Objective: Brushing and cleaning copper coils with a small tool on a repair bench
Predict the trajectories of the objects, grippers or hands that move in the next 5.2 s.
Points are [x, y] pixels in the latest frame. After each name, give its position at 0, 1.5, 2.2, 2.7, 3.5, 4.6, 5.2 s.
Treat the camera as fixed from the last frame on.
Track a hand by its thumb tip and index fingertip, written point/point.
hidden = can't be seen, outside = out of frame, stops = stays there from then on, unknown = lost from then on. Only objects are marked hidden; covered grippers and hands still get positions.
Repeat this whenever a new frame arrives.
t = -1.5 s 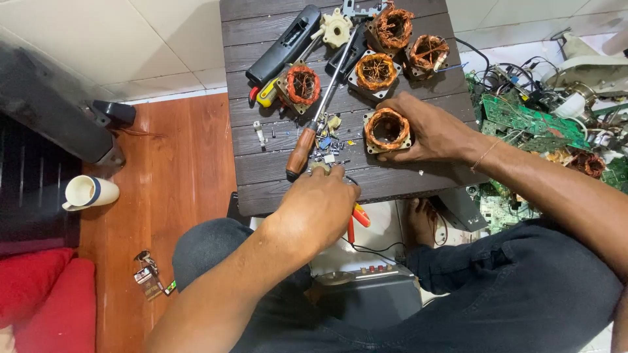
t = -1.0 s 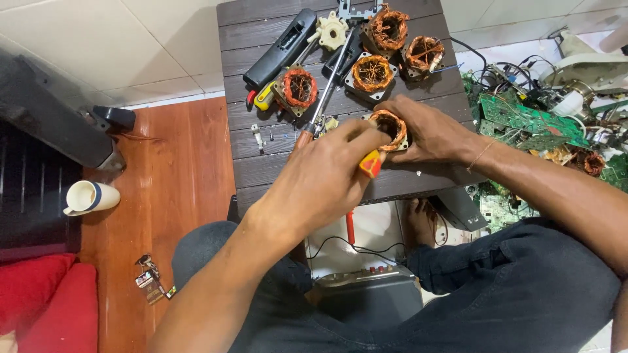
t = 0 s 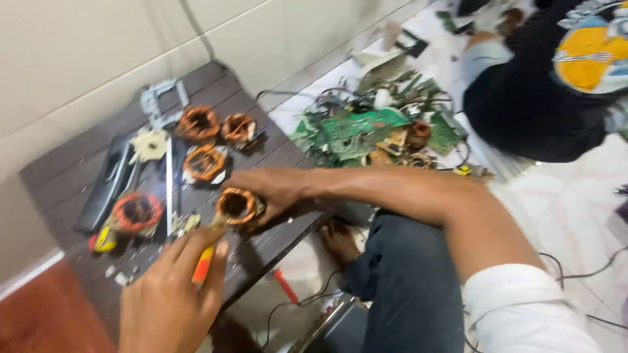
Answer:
small yellow brush with red tip: [207, 255] [215, 229] [234, 224] [233, 224] [171, 231] stops
motor stator with copper coils: [238, 207] [240, 201] [241, 203] [241, 202] [237, 205] [226, 212] [221, 210]
left hand: [223, 249]/[223, 233] [223, 233]/[230, 213] [237, 225]/[245, 211] [237, 223]/[246, 208] [175, 224]/[187, 210] [184, 225]/[189, 218] [175, 222]/[180, 217]
right hand: [252, 230]/[222, 196] [248, 227]/[221, 190] [256, 223]/[217, 188] [257, 223]/[217, 189] [259, 224]/[216, 186] [229, 241]/[198, 196] [221, 240]/[194, 199]

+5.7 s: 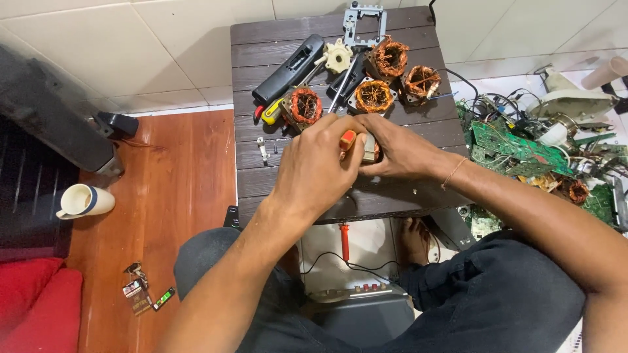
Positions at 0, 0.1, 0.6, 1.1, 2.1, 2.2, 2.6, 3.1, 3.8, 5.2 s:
small yellow brush with red tip: [347, 140] [350, 144] [347, 145] [355, 148] [348, 141] [350, 145] [355, 157] [333, 138] [334, 141] [373, 158]
left hand: [364, 138]/[363, 138] [363, 139]/[368, 139] [355, 144]/[359, 145] [368, 147]/[372, 144] [354, 138]/[359, 135] [363, 144]/[367, 143] [360, 156]/[364, 156] [349, 129]/[344, 151] [346, 131]/[341, 142] [388, 155]/[386, 153]
right hand: [357, 173]/[352, 125] [358, 172]/[353, 123] [362, 171]/[353, 118] [363, 169]/[356, 120] [364, 170]/[353, 119] [365, 171]/[354, 121] [364, 173]/[354, 121] [369, 181]/[358, 128] [365, 181]/[363, 131] [370, 177]/[366, 155]

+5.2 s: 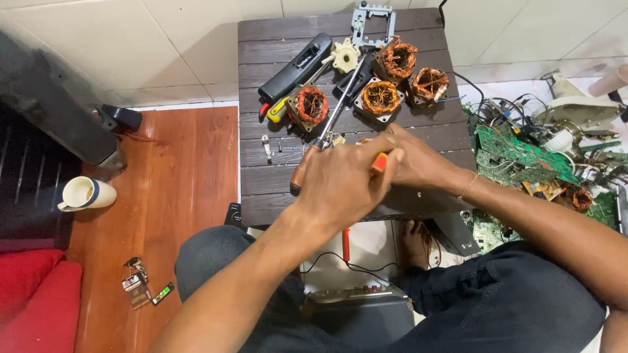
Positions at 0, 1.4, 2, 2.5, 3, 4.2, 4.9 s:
small yellow brush with red tip: [381, 160] [381, 164] [358, 144] [358, 153] [357, 150] [324, 127] [323, 129]
motor stator with copper coils: hidden [373, 152] [380, 155] [380, 156] [382, 159] [374, 157] [383, 142]
left hand: [396, 158]/[394, 155] [390, 167]/[375, 177] [377, 140]/[370, 147] [368, 149]/[362, 156] [375, 140]/[370, 158] [342, 105]/[335, 131] [337, 109]/[335, 129]
right hand: [374, 179]/[372, 156] [378, 182]/[377, 156] [366, 181]/[377, 156] [370, 182]/[377, 153] [370, 183]/[375, 155] [375, 184]/[372, 144] [382, 163]/[372, 120]

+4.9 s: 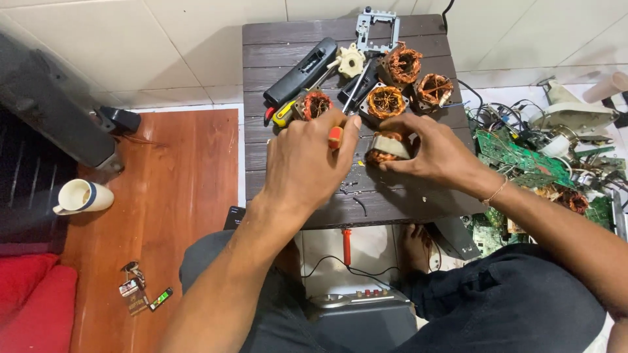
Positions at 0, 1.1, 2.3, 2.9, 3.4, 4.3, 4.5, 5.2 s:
small yellow brush with red tip: [336, 137] [382, 156] [359, 138] [365, 144] [376, 146] [382, 150] [387, 154] [349, 155]
left hand: [351, 118]/[346, 137] [400, 154]/[400, 142] [367, 132]/[360, 123] [381, 134]/[380, 135] [381, 142]/[375, 146] [387, 141]/[385, 142] [397, 153]/[388, 146] [358, 153]/[342, 149]

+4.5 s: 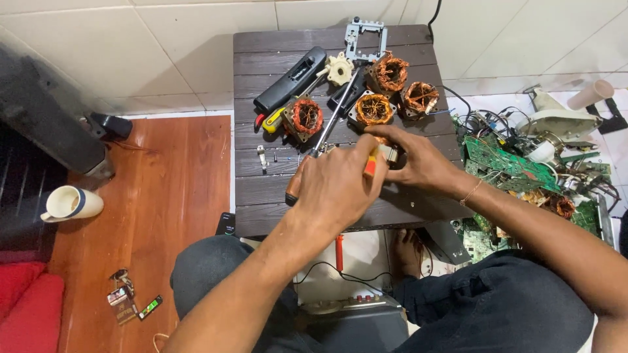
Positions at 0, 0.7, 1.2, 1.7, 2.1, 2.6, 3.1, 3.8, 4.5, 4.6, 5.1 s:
small yellow brush with red tip: [372, 161] [334, 162] [350, 168] [323, 149] [342, 155] [321, 132] [344, 130] [346, 132] [360, 139] [373, 149] [366, 159]
motor stator with copper coils: [389, 154] [377, 151] [371, 152] [350, 148] [363, 147] [361, 148] [369, 144] [376, 146] [385, 145] [394, 148] [378, 143]
left hand: [381, 159]/[374, 153] [343, 160]/[328, 156] [354, 166]/[350, 147] [327, 145]/[316, 136] [343, 157]/[343, 139] [324, 130]/[322, 125] [356, 136]/[358, 127] [361, 129]/[367, 127] [372, 140]/[375, 130] [385, 154]/[391, 140] [372, 161]/[381, 147]
right hand: [379, 181]/[367, 128] [374, 169]/[371, 128] [363, 178]/[355, 134] [337, 167]/[332, 131] [348, 167]/[341, 125] [361, 167]/[362, 128] [358, 165]/[366, 112] [371, 166]/[368, 98] [379, 165]/[372, 120] [377, 164]/[373, 125] [384, 161]/[382, 125]

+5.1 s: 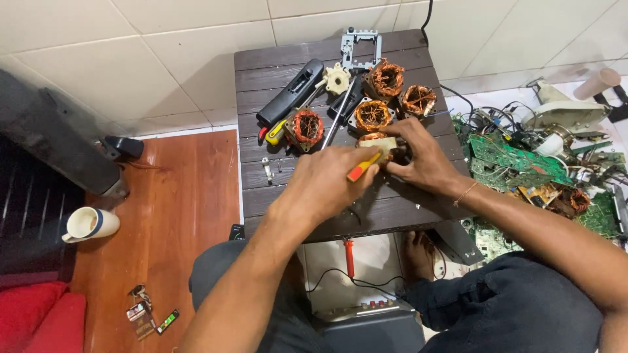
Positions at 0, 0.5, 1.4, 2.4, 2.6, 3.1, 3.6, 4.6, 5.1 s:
small yellow brush with red tip: [366, 165] [354, 151] [373, 168] [371, 153] [372, 167] [360, 163] [362, 148] [348, 152] [355, 152]
motor stator with copper coils: [380, 148] [381, 148] [380, 147] [397, 155] [387, 154] [390, 156] [391, 156] [380, 154] [375, 154]
left hand: [372, 166]/[380, 153] [365, 152]/[363, 142] [380, 168]/[383, 153] [381, 153]/[376, 151] [375, 174]/[374, 161] [355, 180]/[353, 166] [371, 155]/[367, 148] [354, 165]/[348, 154] [355, 168]/[358, 145]
right hand: [386, 165]/[381, 130] [389, 167]/[383, 132] [392, 166]/[382, 131] [392, 172]/[389, 137] [387, 169]/[377, 134] [390, 162]/[380, 130] [389, 165]/[379, 130] [384, 167]/[376, 131] [380, 174]/[373, 121]

